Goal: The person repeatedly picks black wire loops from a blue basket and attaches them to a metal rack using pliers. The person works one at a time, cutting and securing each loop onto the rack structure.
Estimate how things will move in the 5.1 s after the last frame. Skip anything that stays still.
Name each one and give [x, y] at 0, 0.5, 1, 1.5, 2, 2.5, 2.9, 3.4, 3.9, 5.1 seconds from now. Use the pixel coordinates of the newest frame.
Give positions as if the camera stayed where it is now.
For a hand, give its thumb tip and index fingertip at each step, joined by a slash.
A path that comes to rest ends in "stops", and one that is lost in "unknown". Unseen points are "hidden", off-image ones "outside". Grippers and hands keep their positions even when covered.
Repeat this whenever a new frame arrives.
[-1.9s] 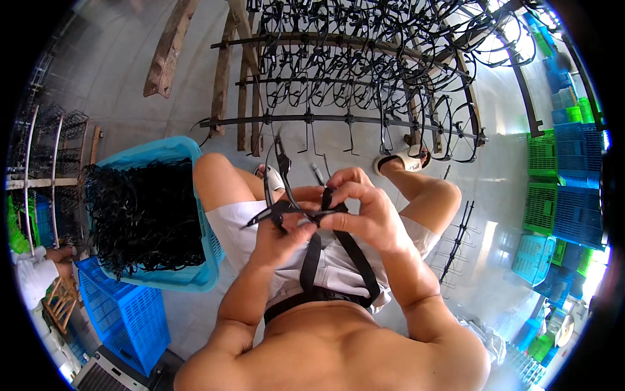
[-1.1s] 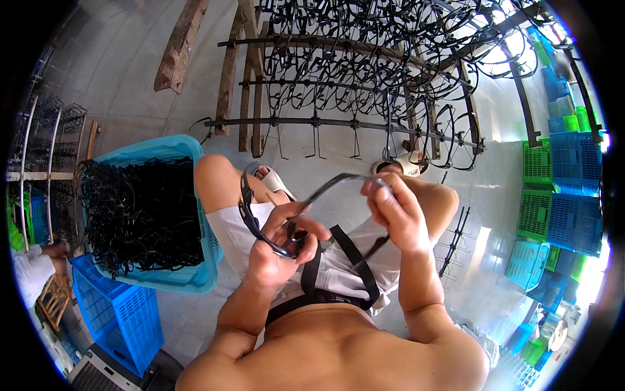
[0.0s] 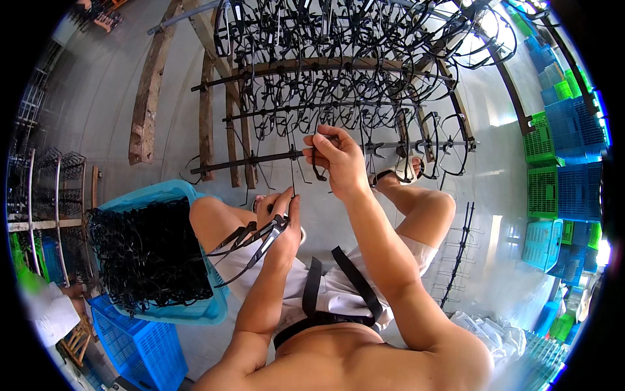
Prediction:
black plastic eyeglass frame: [315, 156] [316, 157] [319, 167] [324, 163] [330, 166] stops
black plastic eyeglass frame: [269, 238] [268, 237] [272, 230] [272, 233] [258, 238] [275, 248] [366, 190] [266, 170] [274, 163] [277, 176]
black plastic eyeglass frame: [244, 235] [243, 232] [238, 222] [243, 228] [228, 251] [250, 235] [211, 278] [217, 224] [216, 224] [222, 220]
left hand: [296, 200]/[291, 191] [296, 199]/[290, 190] [292, 188]/[287, 182] [294, 196]/[288, 186] [257, 243]/[265, 204] [265, 248]/[275, 221] [254, 283]/[212, 241] [254, 200]/[250, 194] [255, 201]/[249, 195] [251, 194]/[246, 189]
right hand: [320, 135]/[319, 130] [320, 139]/[318, 135] [324, 153]/[320, 150] [327, 147]/[329, 135] [276, 251]/[261, 227] [286, 255]/[279, 244] [384, 165]/[342, 181] [271, 143]/[269, 145] [282, 138]/[278, 141] [285, 152]/[283, 155]

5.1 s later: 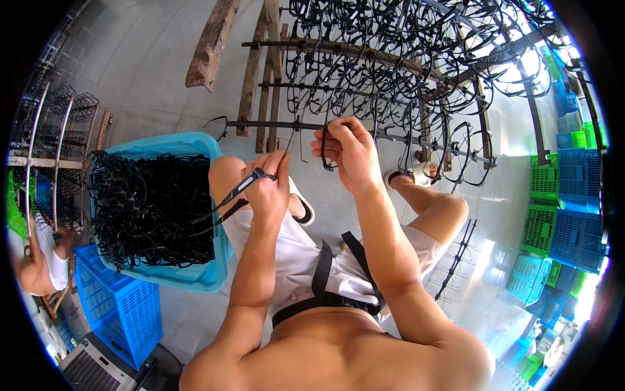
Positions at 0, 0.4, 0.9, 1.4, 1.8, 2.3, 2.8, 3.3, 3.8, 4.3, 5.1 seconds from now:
black plastic eyeglass frame: [324, 145] [327, 145] [332, 145] [341, 142] [341, 142] [341, 142] [341, 142] hidden hidden hidden hidden
black plastic eyeglass frame: [250, 180] [293, 186] [305, 188] [262, 202] [250, 195] [287, 137] [293, 141] [303, 147] [312, 138] [289, 149] [289, 149]
left hand: [286, 159]/[283, 152] [331, 174]/[319, 159] [336, 169]/[329, 160] [270, 196]/[286, 170] [217, 199]/[233, 151] [292, 170]/[286, 159] [291, 169]/[286, 163] [303, 161]/[301, 163] [310, 160]/[294, 147] [188, 188]/[182, 183] [196, 204]/[200, 201]
right hand: [336, 124]/[332, 126] [336, 127]/[332, 126] [339, 123]/[332, 122] [325, 154]/[350, 129] [275, 220]/[267, 210] [285, 104]/[284, 109] [291, 111]/[289, 117] [294, 114]/[291, 118] [302, 107]/[299, 113] [306, 206]/[308, 187] [217, 210]/[216, 197]

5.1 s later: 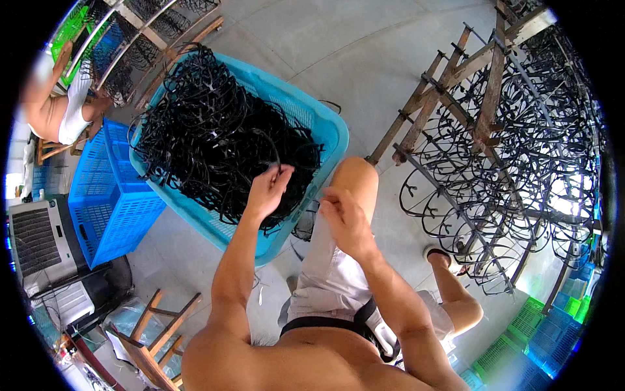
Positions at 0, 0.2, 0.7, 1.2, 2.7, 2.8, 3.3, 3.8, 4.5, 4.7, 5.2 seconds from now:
black plastic eyeglass frame: [273, 152] [347, 184] [535, 314] [523, 298] [519, 277] [520, 279] [514, 291] [516, 293] [523, 289] stops
black plastic eyeglass frame: hidden hidden hidden [252, 128] [462, 291] [463, 291] [473, 282] [471, 277] [505, 312] [513, 283] [509, 273]
left hand: [290, 178]/[293, 177] [329, 231]/[334, 222] [303, 154]/[312, 140] [265, 135]/[272, 133] [487, 285]/[486, 280] [487, 285]/[487, 280] [494, 282]/[492, 277] [491, 284]/[490, 276] [482, 286]/[488, 276] [486, 284]/[489, 277] [490, 283]/[491, 277]
right hand: [326, 207]/[329, 192] [333, 209]/[321, 201] [524, 330]/[513, 323] [523, 301]/[514, 299] [518, 282]/[512, 279] [518, 282]/[512, 280] [502, 299]/[505, 292] [506, 301]/[508, 295] [515, 314]/[512, 310] [517, 285]/[513, 284] [517, 271]/[510, 268]

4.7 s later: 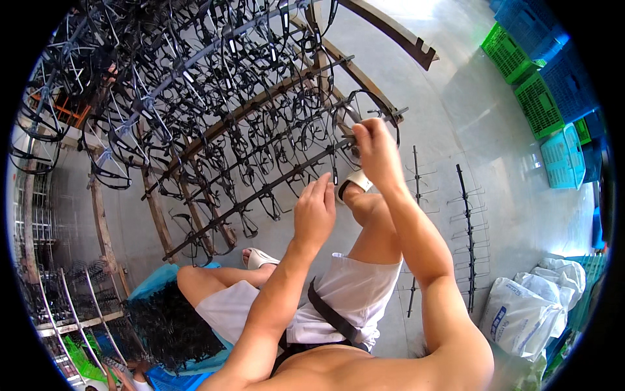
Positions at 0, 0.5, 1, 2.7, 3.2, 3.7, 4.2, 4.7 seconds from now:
black plastic eyeglass frame: hidden hidden hidden hidden [158, 320] [142, 313] [202, 288] [321, 141]
black plastic eyeglass frame: hidden hidden hidden hidden hidden [153, 330] [189, 323] [281, 265]
black plastic eyeglass frame: hidden hidden hidden hidden hidden [154, 332] [173, 321] [260, 236]
black plastic eyeglass frame: hidden hidden hidden hidden hidden [156, 334] [174, 330] [266, 251]
left hand: [329, 188]/[327, 178] [327, 183]/[325, 175] [326, 182]/[326, 176] [173, 316]/[157, 318] [162, 318]/[149, 319] [143, 331]/[148, 315] [175, 306]/[174, 292] [286, 215]/[277, 199]
right hand: [356, 127]/[361, 128] [343, 118]/[341, 127] [349, 127]/[343, 132] [177, 312]/[181, 307] [154, 317]/[157, 318] [158, 333]/[161, 330] [213, 290]/[208, 280] [327, 151]/[324, 154]

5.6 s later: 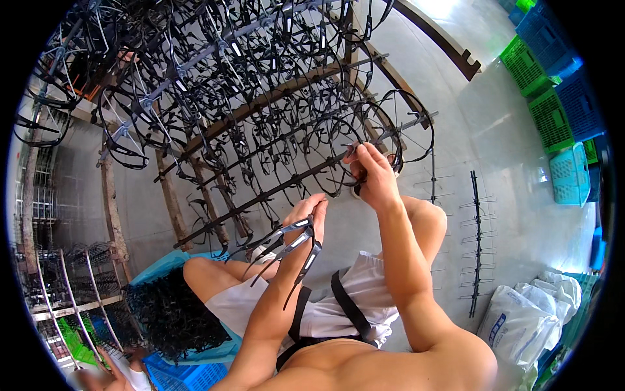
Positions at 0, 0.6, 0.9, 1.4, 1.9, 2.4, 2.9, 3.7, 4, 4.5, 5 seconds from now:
black plastic eyeglass frame: [311, 256] [330, 244] [329, 243] [309, 256] [320, 263] [322, 166] [313, 155] [324, 159] [325, 151] stops
black plastic eyeglass frame: [291, 228] [290, 222] [277, 236] [264, 239] [259, 257] [249, 253] [251, 250] [253, 239] [249, 265] [349, 238] [283, 185]
black plastic eyeglass frame: [298, 239] [301, 237] [301, 253] [263, 258] [266, 270] [278, 271] [274, 267] [267, 260] [226, 273] [228, 273] [275, 267]
left hand: [324, 202]/[320, 195] [325, 198]/[321, 189] [308, 210]/[311, 195] [279, 236]/[302, 236] [307, 276]/[297, 264] [283, 226]/[270, 209] [285, 221]/[281, 215] [282, 217]/[279, 209] [223, 248]/[250, 235] [267, 248]/[263, 236] [280, 221]/[273, 208]
right hand: [361, 147]/[350, 148] [368, 169]/[358, 162] [361, 179]/[362, 162] [312, 259]/[309, 247] [355, 249]/[356, 266] [325, 156]/[321, 160] [317, 154]/[310, 160] [327, 184]/[323, 169] [279, 259]/[276, 243] [357, 227]/[342, 224] [286, 177]/[283, 175]

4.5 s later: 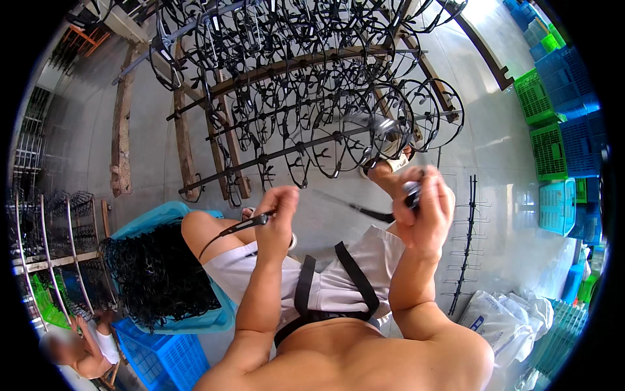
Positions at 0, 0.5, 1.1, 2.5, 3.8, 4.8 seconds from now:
black plastic eyeglass frame: [408, 191] [325, 138] [318, 143] [369, 132] hidden hidden
black plastic eyeglass frame: [249, 223] [302, 222] [299, 219] [280, 210] [294, 153] [281, 175]
left hand: [300, 199]/[296, 187] [315, 175]/[311, 159] [318, 177]/[317, 170] [314, 169]/[313, 164] [245, 195]/[239, 184] [249, 186]/[242, 178]
right hand: [422, 178]/[406, 174] [331, 130]/[326, 129] [319, 125]/[315, 127] [373, 162]/[376, 152] [292, 152]/[291, 149] [289, 173]/[286, 158]

